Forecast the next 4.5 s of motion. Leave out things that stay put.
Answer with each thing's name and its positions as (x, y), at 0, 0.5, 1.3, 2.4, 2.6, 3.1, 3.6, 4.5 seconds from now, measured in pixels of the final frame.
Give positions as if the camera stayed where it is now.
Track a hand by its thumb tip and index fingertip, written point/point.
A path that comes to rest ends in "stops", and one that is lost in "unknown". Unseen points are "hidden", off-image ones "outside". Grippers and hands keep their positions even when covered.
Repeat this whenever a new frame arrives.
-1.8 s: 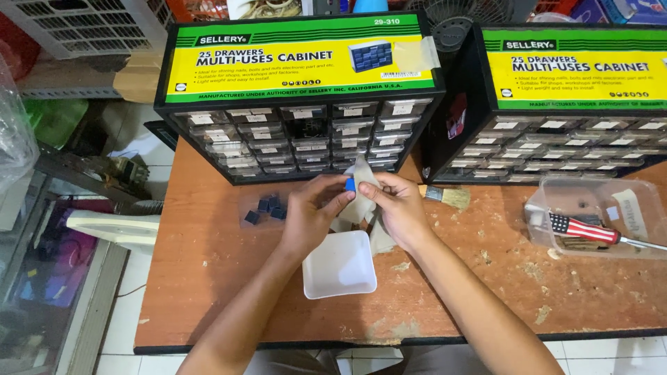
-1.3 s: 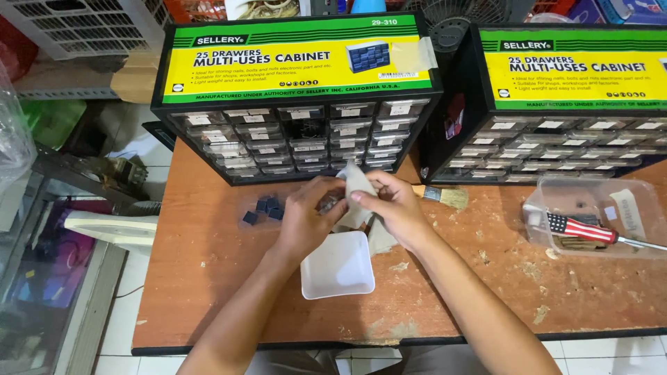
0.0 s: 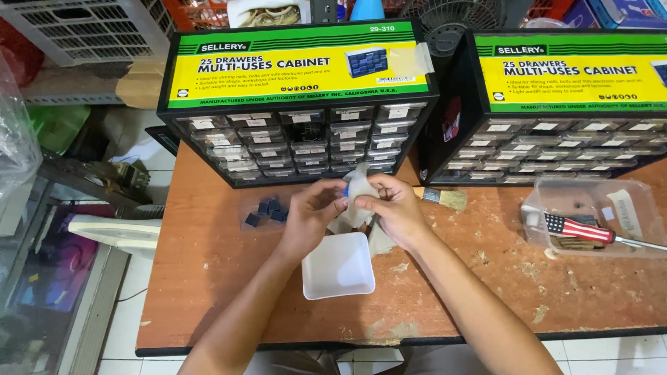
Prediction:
grey cleaning cloth: (361, 203) (356, 201) (349, 211) (355, 207) (359, 208) (367, 209) (360, 205) (356, 206)
left hand: (349, 201)/(348, 184) (340, 197)/(343, 180) (339, 205)/(350, 200) (347, 197)/(350, 186) (351, 208)/(351, 190) (354, 205)/(350, 183) (342, 198)/(343, 184) (342, 200)/(345, 194)
right hand: (348, 203)/(356, 187) (344, 206)/(349, 187) (345, 224)/(354, 207) (352, 201)/(350, 190) (355, 202)/(358, 198) (358, 185)/(360, 175) (350, 197)/(353, 186) (349, 196)/(356, 198)

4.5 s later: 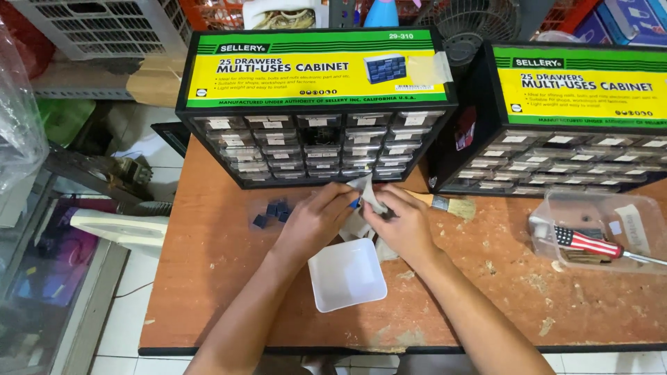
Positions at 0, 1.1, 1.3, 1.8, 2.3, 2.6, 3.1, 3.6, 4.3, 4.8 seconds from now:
small blue relay: (354, 203) (345, 188) (352, 192) (356, 201) (358, 202) (355, 195) (351, 190) stops
left hand: (352, 204)/(355, 199) (347, 198)/(350, 178) (353, 201)/(358, 182) (355, 212)/(360, 190) (357, 211)/(359, 191) (354, 205)/(354, 186) (351, 201)/(346, 187) (353, 206)/(353, 192) (356, 204)/(350, 195) (356, 203)/(347, 194)
right hand: (359, 200)/(366, 203) (368, 199)/(370, 198) (371, 194)/(367, 192) (368, 201)/(370, 197) stops

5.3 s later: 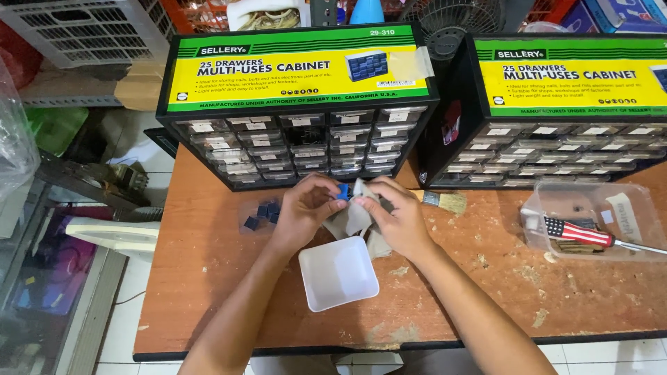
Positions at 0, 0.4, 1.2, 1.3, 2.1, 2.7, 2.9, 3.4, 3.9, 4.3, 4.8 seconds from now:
small blue relay: (343, 192) (342, 192) (348, 207) (349, 208) (350, 213) (349, 215) (349, 214) (344, 212) (349, 213) (346, 214) (343, 210)
grey cleaning cloth: (359, 213) (358, 213) (371, 232) stops
left hand: (346, 202)/(340, 192) (343, 199)/(339, 184) (346, 197)/(353, 200) (347, 197)/(352, 201) (348, 204)/(353, 208) (348, 204)/(352, 210) (349, 204)/(351, 211) (343, 200)/(348, 209) (347, 205)/(354, 206) (345, 205)/(350, 207) (339, 201)/(348, 201)
right hand: (357, 199)/(357, 196) (356, 199)/(357, 200) (355, 202)/(352, 203) stops

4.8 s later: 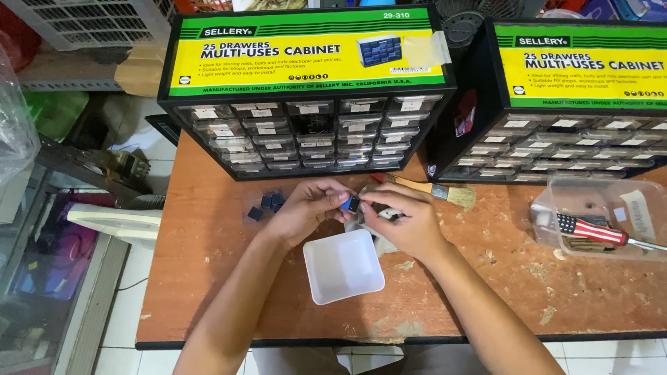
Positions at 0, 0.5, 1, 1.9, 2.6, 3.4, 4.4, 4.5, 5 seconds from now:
left hand: (346, 194)/(354, 194) (348, 196)/(354, 193) (349, 196)/(355, 198) (342, 190)/(349, 187) (352, 195)/(359, 202) (351, 199)/(361, 202) (353, 205)/(361, 208) (353, 205)/(361, 208) (340, 197)/(351, 194)
right hand: (360, 200)/(358, 200) (363, 198)/(361, 201) (366, 201)/(364, 207) (378, 195)/(373, 191) (362, 202)/(355, 201) (365, 198)/(361, 204) (363, 208)/(368, 210) (363, 210)/(369, 211) (379, 201)/(374, 198)

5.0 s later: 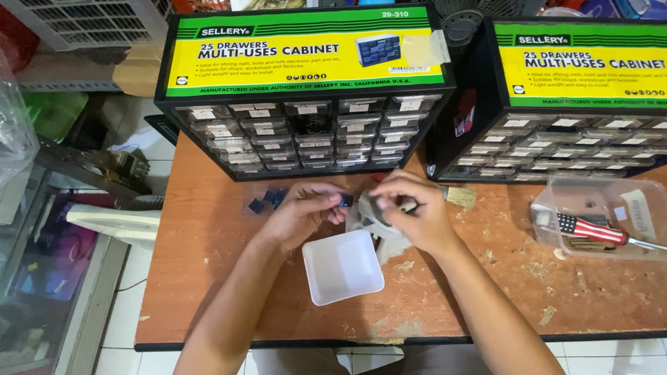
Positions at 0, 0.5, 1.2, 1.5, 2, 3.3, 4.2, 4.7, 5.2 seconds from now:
small blue relay: (346, 201) (349, 189) (352, 192) (354, 195) (355, 194) (360, 205) (350, 197) (359, 199) (363, 200)
left hand: (339, 197)/(350, 194) (343, 195)/(351, 181) (348, 199)/(353, 183) (352, 203)/(357, 187) (352, 201)/(355, 184) (362, 212)/(364, 197) (353, 203)/(350, 192) (359, 208)/(363, 204) (363, 206)/(365, 199)
right hand: (378, 201)/(373, 198) (367, 195)/(368, 192) (352, 205)/(357, 203) (351, 210)/(358, 207) (358, 206)/(361, 206) (370, 200)/(370, 200) (368, 202)/(362, 193) (365, 205)/(359, 193) (371, 204)/(365, 187)

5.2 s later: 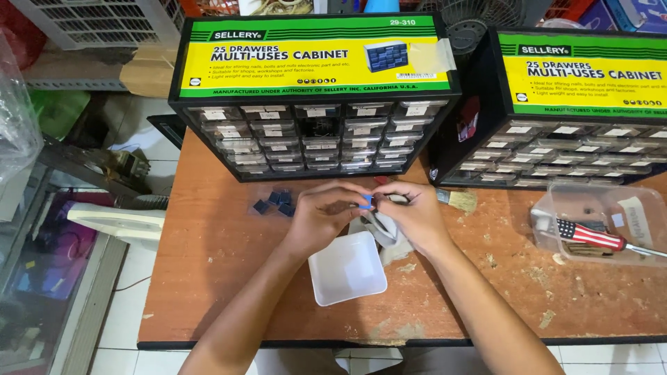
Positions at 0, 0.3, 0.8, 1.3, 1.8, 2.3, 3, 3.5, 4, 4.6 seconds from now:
small blue relay: (368, 202) (365, 201) (347, 182) (355, 185) (352, 185) (346, 182) (351, 189) stops
grey cleaning cloth: (386, 226) (384, 226) (390, 217) (371, 213) (366, 210) (372, 208) (367, 210) stops
left hand: (368, 208)/(370, 201) (367, 207)/(367, 198) (352, 191)/(348, 175) (362, 196)/(358, 171) (355, 193)/(357, 172) (343, 183)/(349, 172) (347, 183)/(349, 175) (349, 183)/(354, 178) stops
right hand: (375, 206)/(369, 189) (373, 204)/(368, 188) (408, 195)/(391, 180) (369, 196)/(363, 187) (369, 197)/(360, 186) (378, 198)/(366, 183) (367, 200)/(357, 191) (371, 204)/(356, 197) (376, 201)/(359, 193) (370, 206)/(356, 197)

